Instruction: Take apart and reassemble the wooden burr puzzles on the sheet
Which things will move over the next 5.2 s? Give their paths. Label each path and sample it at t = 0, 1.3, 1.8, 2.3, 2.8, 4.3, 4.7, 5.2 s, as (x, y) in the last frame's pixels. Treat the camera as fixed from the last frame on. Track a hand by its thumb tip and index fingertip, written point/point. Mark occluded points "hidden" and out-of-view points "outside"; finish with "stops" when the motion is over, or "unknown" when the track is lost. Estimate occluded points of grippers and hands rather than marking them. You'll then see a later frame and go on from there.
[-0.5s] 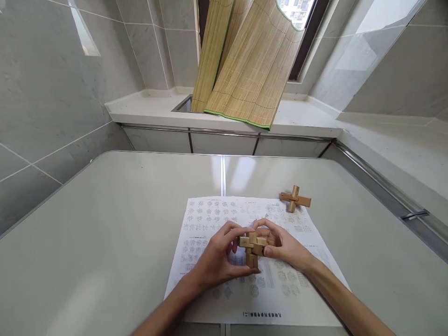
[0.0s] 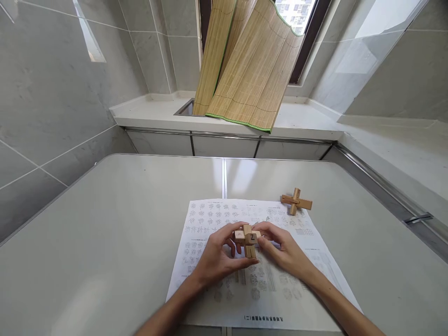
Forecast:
flat notched wooden piece: (296, 200) (296, 200) (296, 200) (296, 200) (296, 200) (296, 200) (299, 197) (260, 219)
flat slotted wooden piece: (294, 206) (294, 206) (294, 206) (294, 206) (294, 206) (294, 206) (296, 206) (261, 231)
flat notched wooden piece: (302, 203) (302, 203) (302, 203) (302, 203) (302, 203) (300, 202) (302, 201) (264, 224)
pale notched wooden block: (249, 243) (279, 205) stops
left hand: (259, 264)/(251, 227) (246, 243)/(241, 218) (247, 242)/(248, 232) (246, 235)/(245, 243) (208, 207)/(209, 215) (194, 202)/(196, 197) (235, 238)/(244, 241) (253, 254)/(239, 223)
right hand: (257, 236)/(252, 236) (280, 207)/(279, 208) (273, 214)/(276, 220) (270, 221)/(290, 231) (259, 227)/(283, 238) (306, 204)/(315, 209) (308, 200)/(306, 206) (273, 224)/(270, 227)

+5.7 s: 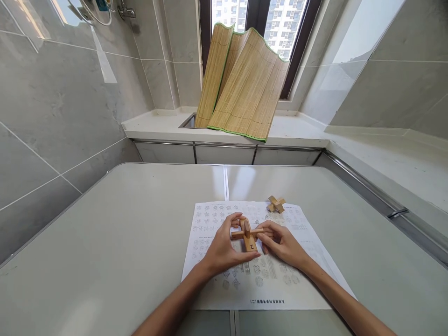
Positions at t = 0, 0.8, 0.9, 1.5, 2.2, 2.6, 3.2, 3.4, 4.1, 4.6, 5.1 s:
flat notched wooden piece: (246, 229) (240, 231) (242, 229) (247, 237) (251, 236) (251, 231) (250, 226) (250, 226) (248, 232) (243, 234) (207, 209)
flat slotted wooden piece: (249, 242) (247, 237) (247, 236) (250, 243) (251, 242) (250, 239) (250, 238) (250, 236) (250, 220) (257, 217) (255, 218)
flat notched wooden piece: (253, 234) (251, 228) (251, 227) (255, 234) (249, 236) (252, 232) (253, 231) (254, 230) (255, 223) (260, 216) (258, 218)
left hand: (260, 258)/(244, 215) (261, 259)/(245, 214) (262, 260)/(244, 212) (262, 264)/(252, 217) (265, 272)/(253, 222) (263, 266)/(252, 218) (262, 260)/(255, 221) (262, 259)/(257, 227) (256, 242)/(255, 238) (250, 234)/(251, 231) (212, 206)/(211, 210)
right hand: (258, 234)/(255, 236) (256, 237)/(255, 240) (255, 237)/(256, 241) (265, 228)/(267, 243) (258, 234)/(269, 251) (261, 229)/(271, 248) (262, 227)/(273, 248) (261, 226)/(272, 247) (263, 222)/(270, 242) (271, 216)/(275, 235) (268, 218)/(274, 237)

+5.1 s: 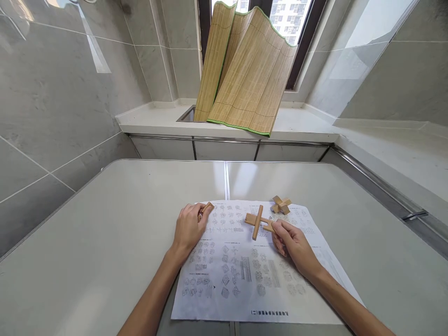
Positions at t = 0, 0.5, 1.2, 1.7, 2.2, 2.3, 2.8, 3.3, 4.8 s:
flat slotted wooden piece: (258, 222) (252, 235) (251, 244) (251, 243) (248, 241) (248, 241) (246, 243) (246, 243) (231, 224)
flat notched wooden piece: (262, 223) (257, 234) (256, 241) (256, 241) (260, 240) (260, 240) (260, 240) (263, 241) (270, 231)
left hand: (211, 207)/(211, 212) (209, 208)/(203, 210) (264, 278)/(255, 222) (263, 277)/(254, 224) (259, 270)/(251, 224) (259, 271)/(252, 224) (256, 271)/(249, 226) (258, 272)/(249, 224) (244, 244)/(231, 204)
right hand: (273, 223)/(279, 243) (268, 231)/(276, 251) (266, 236)/(274, 257) (268, 236)/(275, 256) (270, 233)/(281, 253) (270, 233)/(281, 252) (270, 233)/(281, 253) (273, 233)/(284, 252) (281, 225)/(291, 246)

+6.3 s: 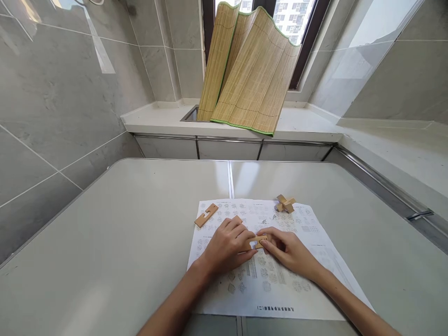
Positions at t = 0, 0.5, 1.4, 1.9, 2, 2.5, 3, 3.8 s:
flat notched wooden piece: (206, 216) (206, 216) (210, 208) (204, 206) stops
flat slotted wooden piece: hidden (237, 219) (216, 213) (212, 210) stops
flat notched wooden piece: (257, 242) (244, 236) (222, 217) (218, 213) stops
pale notched wooden block: (285, 203) (285, 203) (285, 203) (285, 203) (285, 203) (286, 203) (257, 227) (256, 230)
left hand: (255, 248)/(256, 241) (243, 240)/(242, 236) (225, 221)/(215, 199) (223, 214)/(216, 195) (225, 213)/(221, 197) (251, 239)/(257, 235) (260, 234)/(258, 222) (265, 245)/(252, 216)
right hand: (261, 241)/(257, 238) (266, 236)/(261, 233) (268, 235)/(263, 236) (292, 212)/(292, 209) (292, 211)/(295, 205) (288, 206)/(290, 201) (265, 237)/(265, 230) (263, 237)/(260, 232)

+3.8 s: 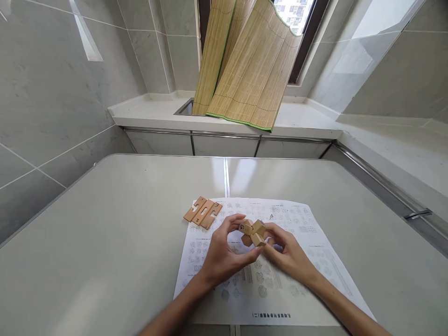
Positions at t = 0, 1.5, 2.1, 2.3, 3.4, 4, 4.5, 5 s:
pale notched wooden block: (252, 233) (246, 228) (248, 230) (244, 229) (250, 243) (252, 250) (255, 256) (245, 254)
pale notched wooden block: hidden (257, 235) (258, 240) (258, 240) (259, 238) (260, 248) (262, 255) (254, 252)
pale notched wooden block: hidden (243, 221) (263, 222) (270, 224) (266, 246) (270, 257) (270, 254) (262, 253)
left hand: (262, 251)/(248, 218) (251, 237)/(243, 211) (253, 245)/(248, 214) (248, 244)/(244, 213) (257, 265)/(259, 228) (273, 283)/(263, 228) (269, 273)/(268, 234) (263, 275)/(257, 231)
right hand: (259, 241)/(256, 235) (251, 249)/(254, 216) (273, 229)/(265, 227) (281, 218)/(271, 221) (266, 226)/(260, 228) (264, 229)/(257, 232) (266, 226)/(260, 229) (268, 226)/(261, 230)

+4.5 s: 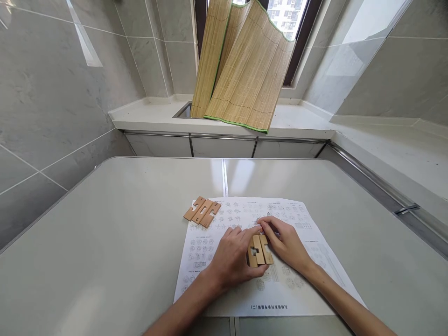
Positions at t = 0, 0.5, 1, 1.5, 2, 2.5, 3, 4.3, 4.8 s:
flat notched wooden piece: (194, 208) (194, 208) (194, 208) (194, 208) (198, 206) (235, 215) (239, 218) (242, 212) (242, 211)
flat slotted wooden piece: (202, 211) (202, 211) (202, 211) (202, 211) (204, 211) (242, 223) (248, 224) (250, 227) (252, 226)
flat notched wooden piece: (211, 215) (211, 215) (211, 215) (211, 215) (211, 215) (251, 228) (257, 230) (261, 231) (261, 231)
pale notched wooden block: (252, 252) (243, 250) (176, 250) (180, 246) stops
pale notched wooden block: (259, 250) (251, 248) (184, 246) (187, 242) stops
pale notched wooden block: (267, 250) (259, 248) (192, 241) (195, 236) stops
left hand: (266, 268)/(265, 230) (260, 269)/(254, 228) (194, 254)/(181, 228) (199, 247)/(183, 223) (209, 223)/(199, 207) (251, 240)/(240, 215) (240, 225)/(235, 226) (241, 215)/(240, 223) (238, 213)/(238, 223)
right hand: (262, 223)/(258, 226) (264, 222)/(258, 228) (262, 227)/(258, 232) (262, 227)/(258, 232) (263, 226)/(258, 232) (261, 230)/(259, 220) (253, 243)/(256, 213) (252, 240)/(249, 214) (250, 238)/(254, 212)

